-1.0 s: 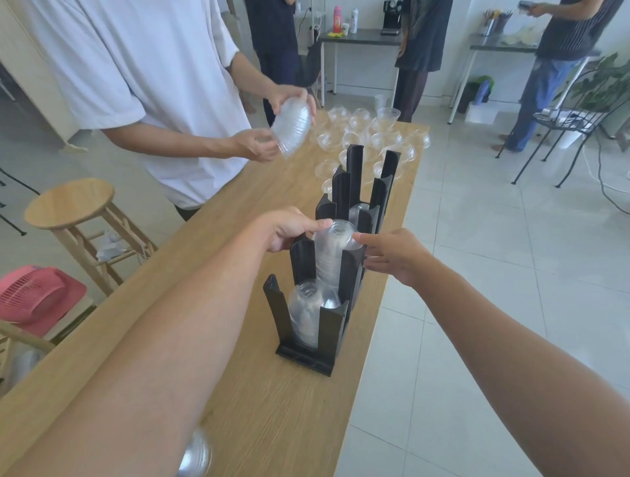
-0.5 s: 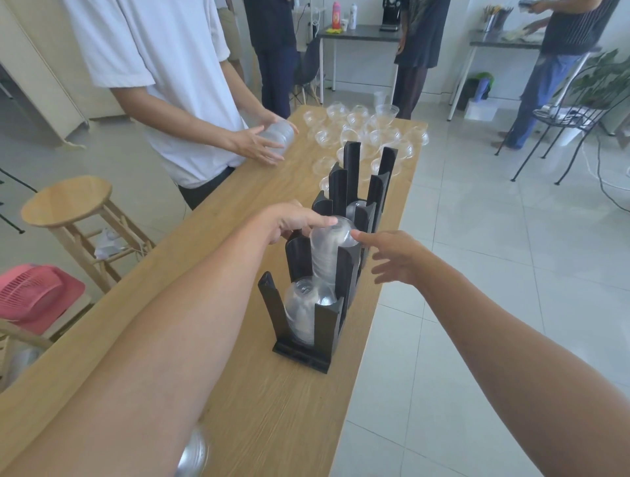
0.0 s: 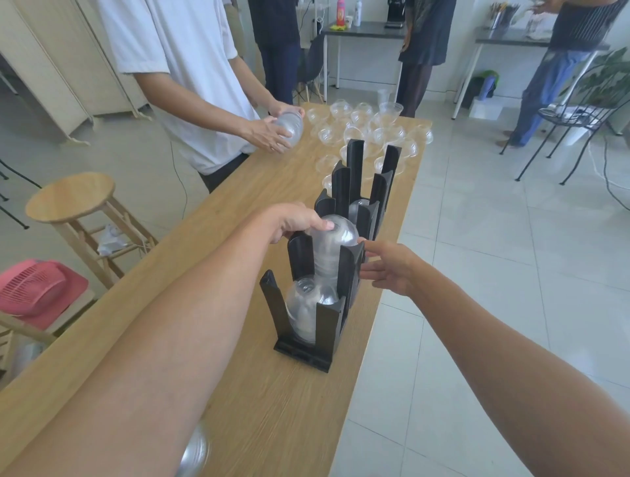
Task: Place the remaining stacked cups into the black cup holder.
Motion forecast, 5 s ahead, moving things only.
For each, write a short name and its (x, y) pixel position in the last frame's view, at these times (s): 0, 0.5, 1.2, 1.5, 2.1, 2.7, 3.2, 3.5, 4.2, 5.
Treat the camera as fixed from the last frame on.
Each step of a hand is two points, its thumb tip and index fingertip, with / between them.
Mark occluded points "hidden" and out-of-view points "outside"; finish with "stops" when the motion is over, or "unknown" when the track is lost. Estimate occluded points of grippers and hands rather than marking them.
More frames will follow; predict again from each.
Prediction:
short stack of clear dome lids: (193, 451) (193, 451) (193, 451) (193, 451) (193, 451) (193, 451) (181, 450) (186, 445) (186, 434) (157, 397)
left hand: (334, 228)/(314, 228) (328, 223)/(310, 229) (316, 205)/(300, 218) (286, 200)/(276, 218) (113, 294)/(116, 306) (123, 467)/(125, 465) (150, 476)/(158, 463) (165, 459)/(167, 454) (161, 455)/(170, 440) (110, 421)/(139, 405)
right hand: (353, 242)/(361, 259) (358, 239)/(359, 255) (362, 223)/(374, 245) (355, 205)/(360, 222) (169, 302)/(191, 283) (145, 468)/(181, 404) (156, 470)/(168, 448) (170, 456)/(177, 446) (167, 444)/(181, 434) (111, 424)/(155, 394)

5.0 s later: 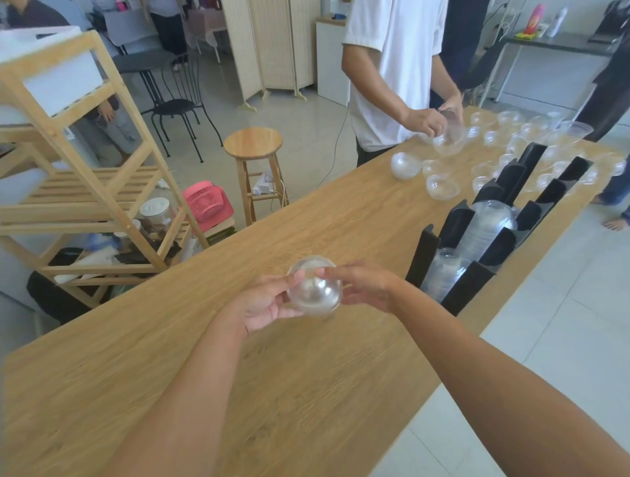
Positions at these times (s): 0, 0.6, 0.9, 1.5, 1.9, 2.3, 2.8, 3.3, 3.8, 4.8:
short stack of clear dome lids: (315, 285) (456, 176) (476, 209) (469, 225) (463, 236) (455, 252) (452, 256) (453, 260) (457, 260) (448, 255)
left hand: (304, 277)/(308, 282) (465, 150)/(446, 160) (492, 185)/(469, 197) (477, 209)/(470, 210) (482, 214)/(461, 222) (462, 237)/(447, 242) (462, 237)/(439, 242) (456, 236)/(436, 257) (461, 237)/(445, 257) (445, 225)/(441, 249)
right hand: (314, 274)/(321, 280) (475, 156)/(468, 168) (499, 187)/(503, 217) (485, 211)/(500, 241) (482, 219)/(486, 250) (481, 255)/(483, 271) (474, 262)/(479, 279) (476, 270)/(473, 281) (487, 284)/(469, 285) (478, 258)/(471, 276)

